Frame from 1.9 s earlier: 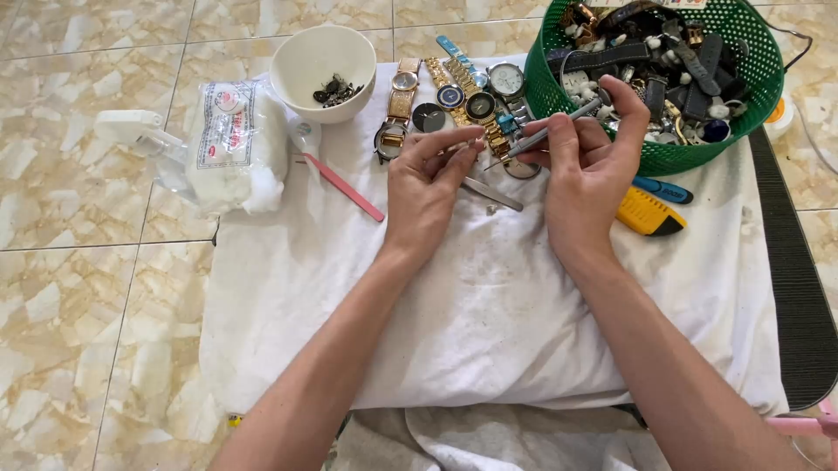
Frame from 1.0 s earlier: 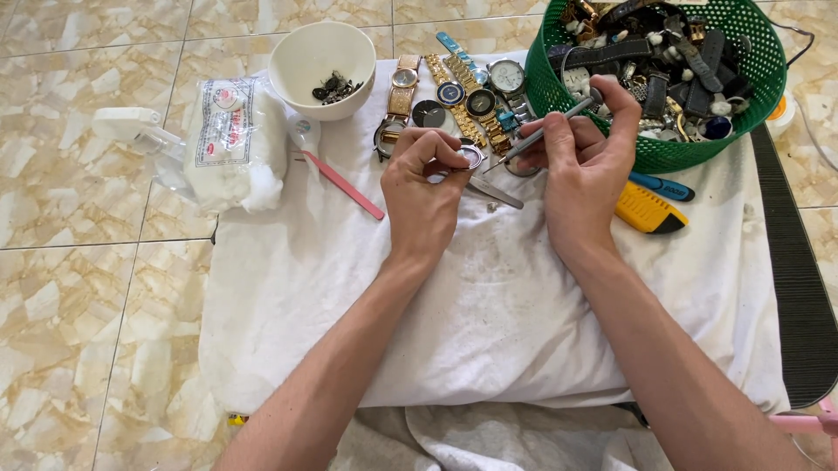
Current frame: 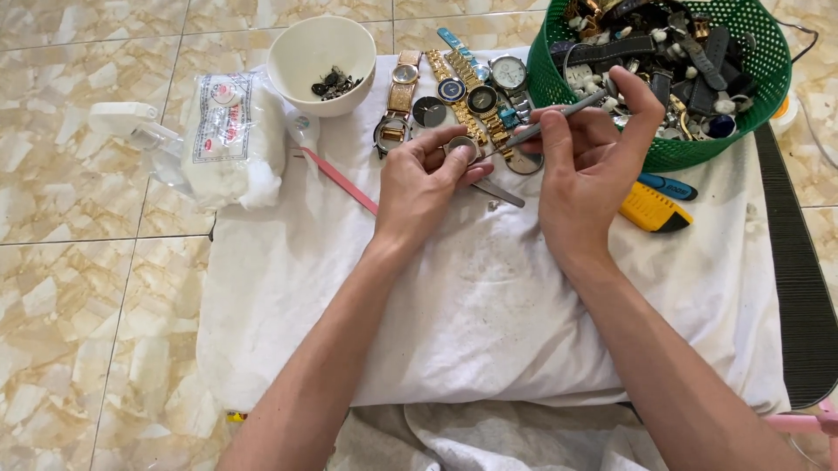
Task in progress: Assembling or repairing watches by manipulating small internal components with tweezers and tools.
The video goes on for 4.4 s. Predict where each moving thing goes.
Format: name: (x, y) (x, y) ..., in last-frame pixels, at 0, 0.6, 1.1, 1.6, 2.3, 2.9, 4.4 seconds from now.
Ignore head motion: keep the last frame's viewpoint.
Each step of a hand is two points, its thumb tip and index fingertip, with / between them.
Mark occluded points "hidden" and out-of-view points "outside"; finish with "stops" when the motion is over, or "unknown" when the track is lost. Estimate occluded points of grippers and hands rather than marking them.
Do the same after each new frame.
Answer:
right hand: (548, 115)/(610, 74) (538, 121)/(602, 77) (535, 120)/(599, 75) (538, 120)/(602, 76) (536, 121)/(599, 77) (533, 123)/(597, 76) (517, 132)/(602, 72)

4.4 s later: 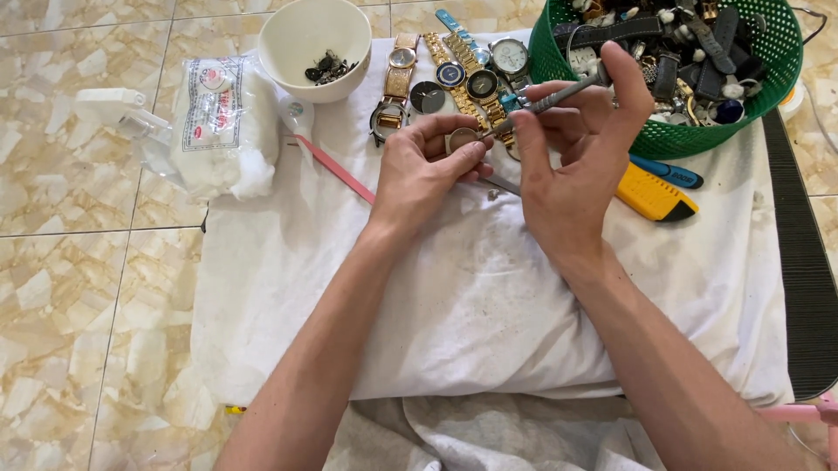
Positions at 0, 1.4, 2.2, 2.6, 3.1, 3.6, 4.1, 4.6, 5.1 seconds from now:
grey precision screwdriver: (546, 103) (574, 93) (571, 95) (567, 95) (570, 96) (568, 98) (577, 95) (564, 95) (564, 112)
small round metal watch case: (463, 143) (472, 135) (476, 131) (472, 120) (474, 123) (498, 132) (480, 126) (478, 118) (473, 110)
left hand: (480, 149)/(477, 123) (475, 146)/(482, 114) (465, 146)/(480, 114) (466, 126)/(484, 127) (468, 128)/(485, 123) (474, 143)/(482, 113) (479, 140)/(477, 115) (473, 138)/(473, 113) (475, 130)/(470, 109)
right hand: (518, 120)/(609, 55) (544, 106)/(644, 49) (541, 108)/(644, 50) (538, 107)/(639, 49) (540, 107)/(638, 50) (537, 113)/(632, 51) (548, 108)/(651, 51) (537, 114)/(645, 39) (555, 114)/(569, 73)

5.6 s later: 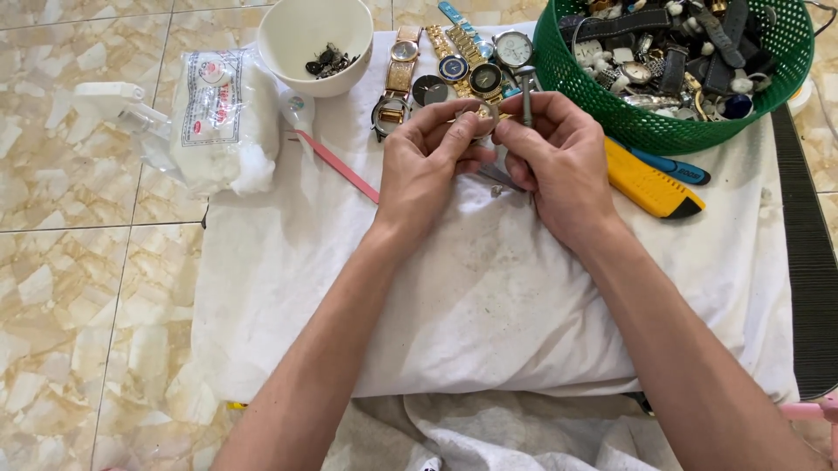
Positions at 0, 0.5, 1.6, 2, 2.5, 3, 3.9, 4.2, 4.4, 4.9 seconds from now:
grey precision screwdriver: (528, 131) (524, 129) (520, 127) (519, 129) (547, 90) (555, 77) (551, 95) stops
small round metal watch case: (477, 119) (476, 121) (475, 126) (474, 127) (470, 130) stops
left hand: (470, 115)/(475, 103) (469, 120)/(471, 107) (463, 125)/(474, 111) (464, 126)/(476, 115) (464, 120)/(468, 119) (464, 125)/(461, 115) (475, 134)/(486, 115) stops
right hand: (502, 126)/(510, 108) (500, 135)/(501, 115) (498, 134)/(498, 120) (499, 134)/(499, 119) (542, 95)/(534, 61) (532, 97)/(534, 79) (516, 113)/(534, 92) stops

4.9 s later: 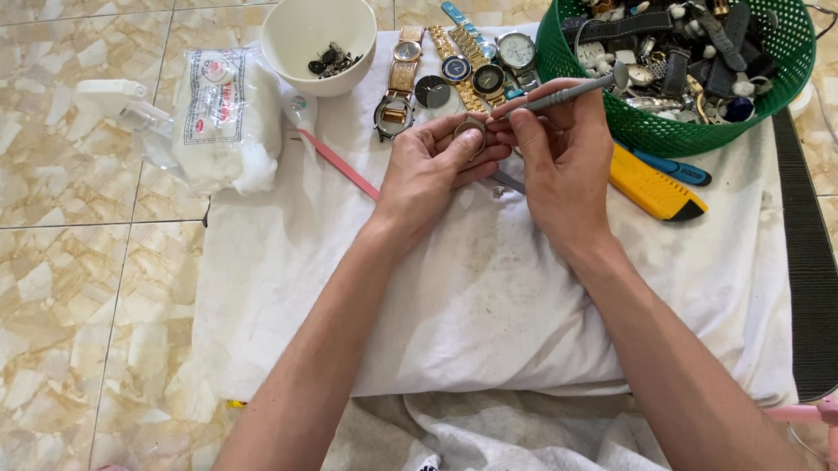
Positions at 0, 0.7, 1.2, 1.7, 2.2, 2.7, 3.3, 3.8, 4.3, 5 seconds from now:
grey precision screwdriver: (555, 98) (556, 96) (552, 101) (551, 100) (547, 101) (550, 100) (550, 101) (587, 78) (520, 112) (424, 122)
small round metal watch case: (470, 136) (471, 138) (476, 137) (476, 137) (475, 139) (477, 140) (477, 142) (465, 127) (445, 109) (371, 143)
left hand: (478, 134)/(490, 121) (476, 135)/(490, 123) (483, 140)/(499, 120) (483, 139)/(499, 122) (484, 141)/(499, 123) (486, 142)/(501, 129) (486, 144)/(503, 133) (467, 148)/(472, 105) (451, 143)/(454, 95) (389, 106)/(397, 122)
right hand: (517, 116)/(533, 97) (516, 114)/(535, 95) (512, 116)/(531, 95) (511, 116)/(530, 94) (506, 119)/(524, 98) (514, 119)/(523, 97) (514, 118)/(522, 106) (552, 90)/(551, 91) (511, 113)/(497, 110) (474, 157)/(470, 118)

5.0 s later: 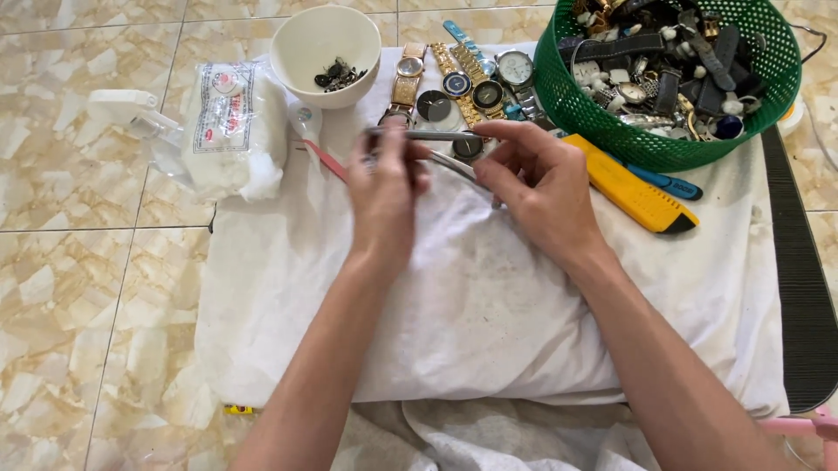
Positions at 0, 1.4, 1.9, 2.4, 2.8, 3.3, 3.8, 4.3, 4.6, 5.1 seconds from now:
grey precision screwdriver: (429, 135) (305, 132) (315, 126) stops
small round metal watch case: (376, 153) (288, 175) (363, 162) (464, 145) (498, 132) (496, 140) (487, 137) (482, 145) stops
left hand: (394, 118)/(401, 134) (261, 160)/(307, 122) (388, 108)/(441, 125) (491, 106)/(522, 128) (493, 128)/(485, 132) (497, 143)/(491, 132) (497, 142)/(494, 138) (494, 154)/(491, 156) (490, 154)/(490, 158) (493, 148)/(494, 139)
right hand: (476, 168)/(473, 130) (473, 170)/(461, 162) (485, 161)/(471, 156) (485, 164)/(482, 150) (508, 144)/(509, 142) (509, 136)/(506, 142) (506, 120)/(499, 149) (494, 123)/(513, 165) (494, 123)/(511, 163) (500, 127)/(503, 162)

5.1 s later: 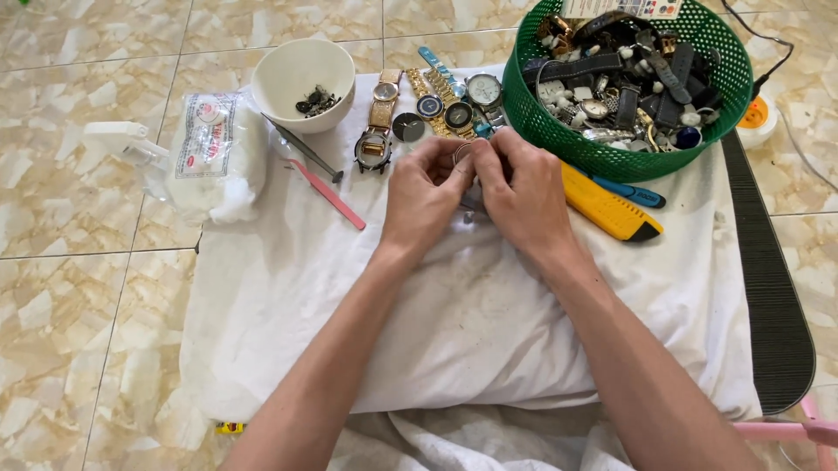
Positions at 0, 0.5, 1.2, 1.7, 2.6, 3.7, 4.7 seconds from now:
left hand: (477, 161)/(477, 152) (460, 157)/(465, 147) (465, 154)/(468, 145) (467, 156)/(464, 129) (462, 149)/(451, 129) (465, 144)/(464, 150) (464, 141)/(463, 148)
right hand: (480, 142)/(486, 174) (472, 158)/(483, 165) (479, 153)/(483, 159) (478, 159)/(474, 140) (481, 150)/(471, 129) (485, 146)/(471, 150) (481, 135)/(472, 161)

